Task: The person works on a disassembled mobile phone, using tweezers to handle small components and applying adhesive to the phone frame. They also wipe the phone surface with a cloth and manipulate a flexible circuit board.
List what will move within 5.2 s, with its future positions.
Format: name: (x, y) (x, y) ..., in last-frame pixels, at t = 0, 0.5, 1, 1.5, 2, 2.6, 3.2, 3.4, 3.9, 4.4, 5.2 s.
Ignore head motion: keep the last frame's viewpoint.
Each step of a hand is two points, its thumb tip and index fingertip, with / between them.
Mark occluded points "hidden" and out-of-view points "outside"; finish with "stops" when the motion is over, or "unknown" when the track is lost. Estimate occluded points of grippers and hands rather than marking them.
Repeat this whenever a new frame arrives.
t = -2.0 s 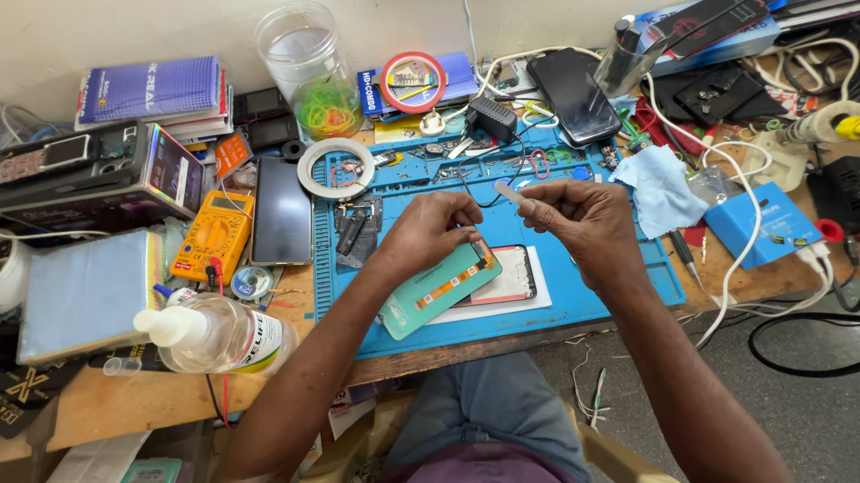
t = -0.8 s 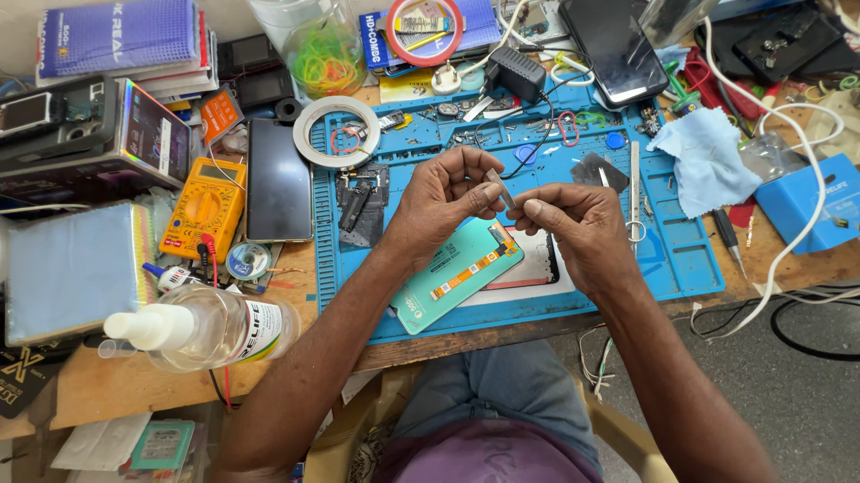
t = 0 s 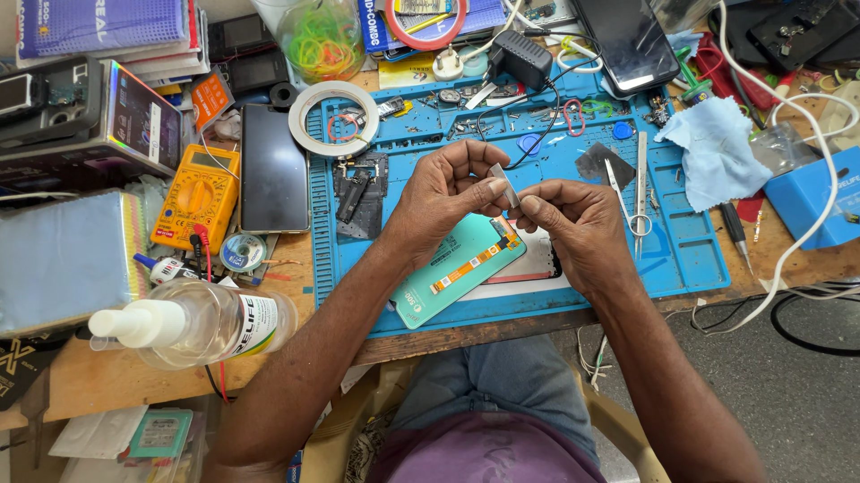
small grey adhesive strip: (505, 185) (508, 187) (495, 188) (498, 190) (496, 196) (504, 193) (503, 200) (494, 196) (481, 192) (498, 195) (489, 205)
left hand: (504, 182)/(508, 164) (507, 185)/(513, 166) (491, 183)/(496, 167) (494, 185)/(501, 172) (492, 193)/(490, 165) (496, 201)/(497, 176) (499, 213)/(497, 197) (490, 196)/(493, 183) (479, 186)/(485, 153) (497, 199)/(494, 185) (486, 198)/(488, 214)
right hand: (526, 204)/(520, 200) (529, 203)/(521, 199) (507, 218)/(508, 202) (510, 212)/(509, 203) (520, 206)/(514, 194) (516, 197)/(511, 188) (509, 201)/(511, 189) (507, 203)/(511, 186) (483, 212)/(488, 198) (508, 200)/(509, 199) (504, 208)/(499, 205)

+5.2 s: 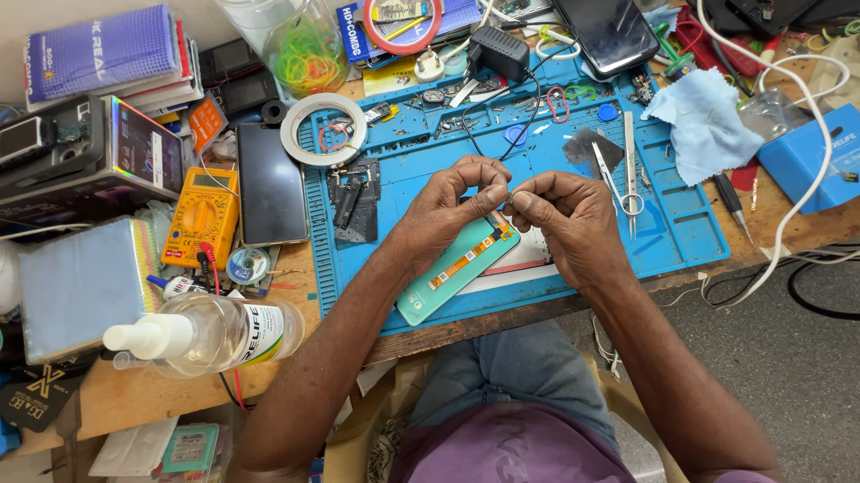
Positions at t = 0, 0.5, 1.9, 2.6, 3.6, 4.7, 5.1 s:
small grey adhesive strip: (507, 199) hidden (480, 158) (480, 159) (488, 164) (490, 169) (494, 172)
long metal tweezers: (630, 172) (630, 172) (587, 179) (575, 210) (584, 215) (587, 214) (592, 220)
left hand: (502, 191)/(506, 207) (482, 185)/(482, 196) (466, 162)/(474, 165) (467, 162)/(476, 167) (475, 166)/(483, 171) (477, 168)/(485, 173) (482, 174)/(489, 177)
right hand: (522, 200)/(516, 197) (563, 182)/(557, 172) (548, 172)/(556, 152) (526, 191)/(529, 176) (535, 195)/(539, 181) (538, 192)/(540, 181) (542, 199)/(546, 186)

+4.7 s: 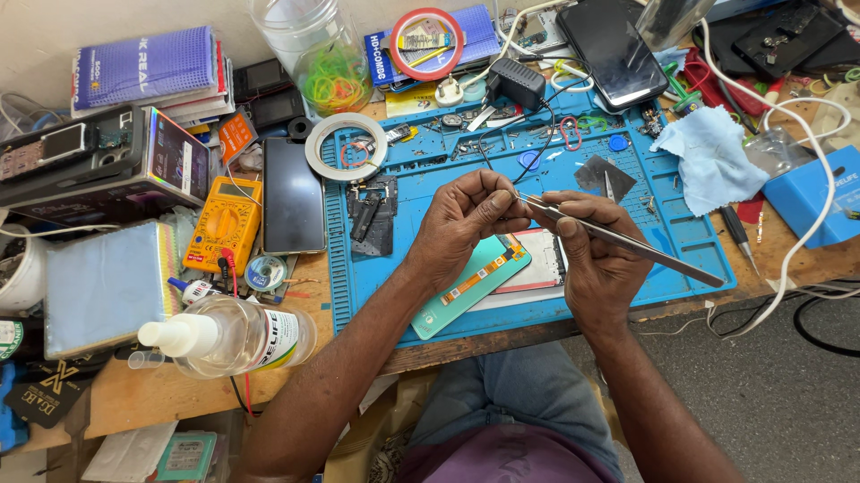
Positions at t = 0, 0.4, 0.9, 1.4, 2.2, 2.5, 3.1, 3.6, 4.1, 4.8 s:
small grey adhesive strip: (517, 196) (521, 199) (520, 196) (520, 197) (522, 197) (518, 191) (525, 187) (524, 190) (527, 183) (558, 197)
long metal tweezers: (621, 240) (624, 245) (623, 241) (624, 242) (630, 244) (630, 245) (625, 244) (626, 239) (762, 147) (683, 163)
white tape backing strip: hidden hidden hidden hidden hidden hidden (529, 173) (534, 179) (637, 188) hidden
left hand: (505, 194)/(512, 199) (509, 201)/(515, 204) (508, 198)/(514, 201) (509, 198)/(515, 201) (512, 200)/(511, 193) (518, 195)/(509, 187) (518, 199)/(528, 195) (518, 196)/(525, 197) (515, 196)/(521, 197) (541, 215)/(546, 205)
right hand: (565, 219)/(567, 209) (568, 226)/(573, 215) (569, 224)/(572, 211) (569, 224)/(572, 212) (566, 223)/(577, 212) (565, 223)/(574, 213) (561, 217)/(572, 211) (564, 213)/(574, 206) (691, 151)/(726, 118) (554, 216)/(554, 206)

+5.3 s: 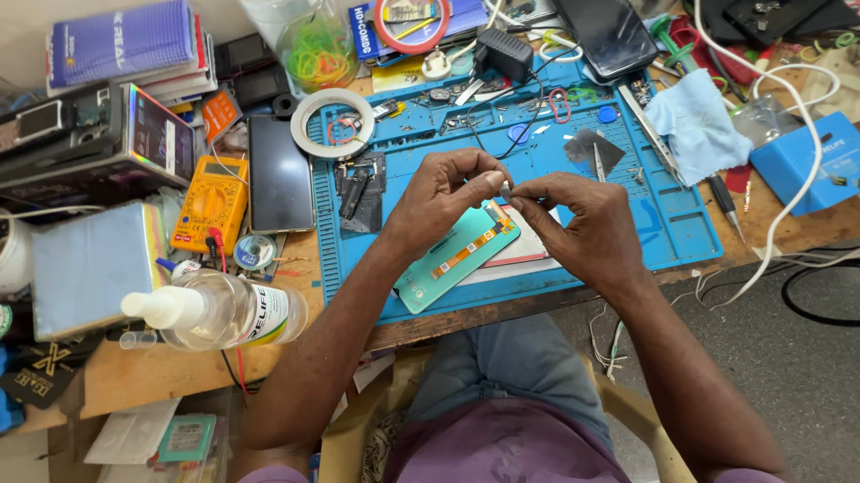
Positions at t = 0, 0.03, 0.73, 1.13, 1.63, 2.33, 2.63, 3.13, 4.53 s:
small grey adhesive strip: (505, 190) (505, 190) (511, 188) (534, 189) (563, 206) (545, 224) (527, 220) (560, 209) (552, 179)
green phone screen with orange flex cable: (458, 258) (458, 258) (458, 258) (458, 258) (465, 252) (507, 196) (506, 224) (504, 231) (506, 220)
left hand: (498, 178)/(507, 186) (499, 181)/(505, 187) (498, 171)/(496, 173) (496, 215)/(469, 169) (513, 224)/(493, 184) (478, 139)/(475, 139) (501, 198)/(480, 155) (489, 196)/(492, 187) (499, 209)/(497, 189)
right hand: (518, 203)/(517, 189) (516, 204)/(516, 190) (519, 200)/(519, 185) (547, 200)/(546, 187) (574, 220)/(577, 207) (543, 245)/(536, 237) (524, 241)/(520, 232) (555, 227)/(559, 218) (579, 179)/(570, 159)

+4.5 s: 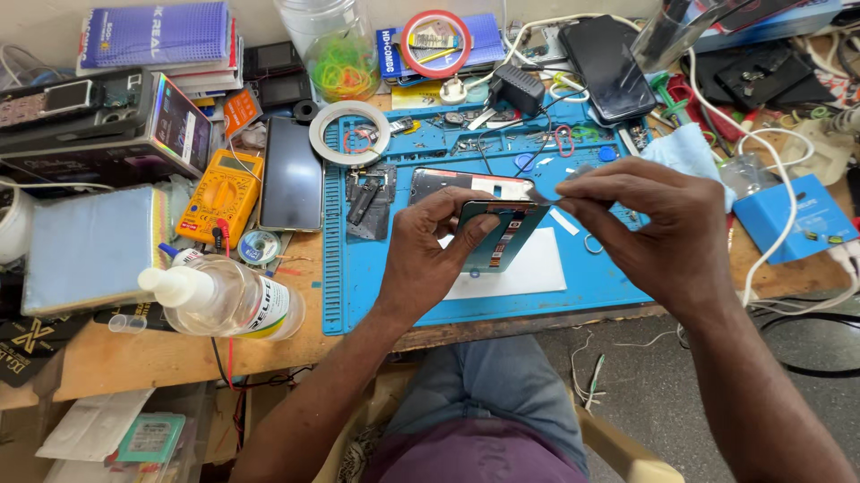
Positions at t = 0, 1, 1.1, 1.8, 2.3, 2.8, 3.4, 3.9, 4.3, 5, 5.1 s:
small grey adhesive strip: (548, 200) (506, 195) (505, 194) (496, 195) (498, 197) (497, 199) (496, 199) (499, 198) (491, 203) (497, 204) (500, 206)
green phone screen with orange flex cable: (501, 235) (494, 245) (494, 248) (490, 249) (490, 250) (491, 252) (490, 255) (490, 256) (486, 259) stops
left hand: (497, 223)/(496, 205) (488, 201)/(486, 203) (484, 198)/(484, 199) (476, 193)/(486, 196) (469, 194)/(484, 190) (470, 193)/(486, 194) (471, 193)/(485, 193) (474, 196)/(486, 194) (473, 197)/(483, 194) stops
right hand: (572, 202)/(566, 183) (535, 203)/(519, 189) (534, 203)/(521, 186) (522, 211)/(504, 191) (528, 208)/(505, 188) (529, 208)/(503, 191) (531, 213)/(504, 195) (528, 212)/(510, 194) (521, 228)/(501, 203) (529, 220)/(505, 199) (532, 216)/(506, 197)

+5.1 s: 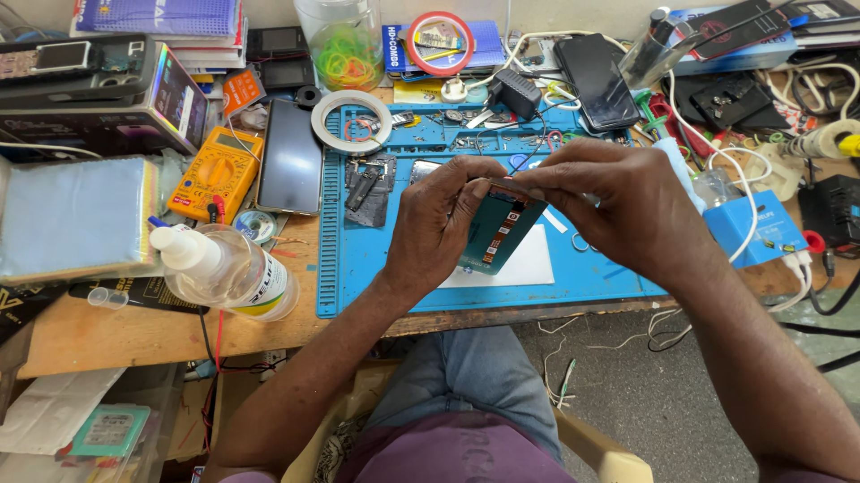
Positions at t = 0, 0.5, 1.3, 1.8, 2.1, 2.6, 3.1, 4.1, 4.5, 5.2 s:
small grey adhesive strip: (511, 182) (517, 187) (511, 186) (513, 188) (512, 187) (506, 196) (495, 195) (506, 199) stops
green phone screen with orange flex cable: (501, 229) (502, 231) (498, 230) (499, 231) (499, 232) (493, 240) stops
left hand: (488, 179)/(500, 172) (485, 183)/(499, 176) (485, 184)/(496, 175) (486, 185)/(500, 176) (490, 189)/(498, 177) (489, 192)/(487, 191) stops
right hand: (539, 194)/(517, 174) (540, 189)/(540, 175) (538, 192)/(542, 183) (540, 194)/(543, 185) (539, 198)/(541, 185) (527, 204)/(527, 186) (506, 206)/(519, 196) (526, 205)/(530, 194) (532, 205)/(538, 194) (534, 209)/(539, 204)

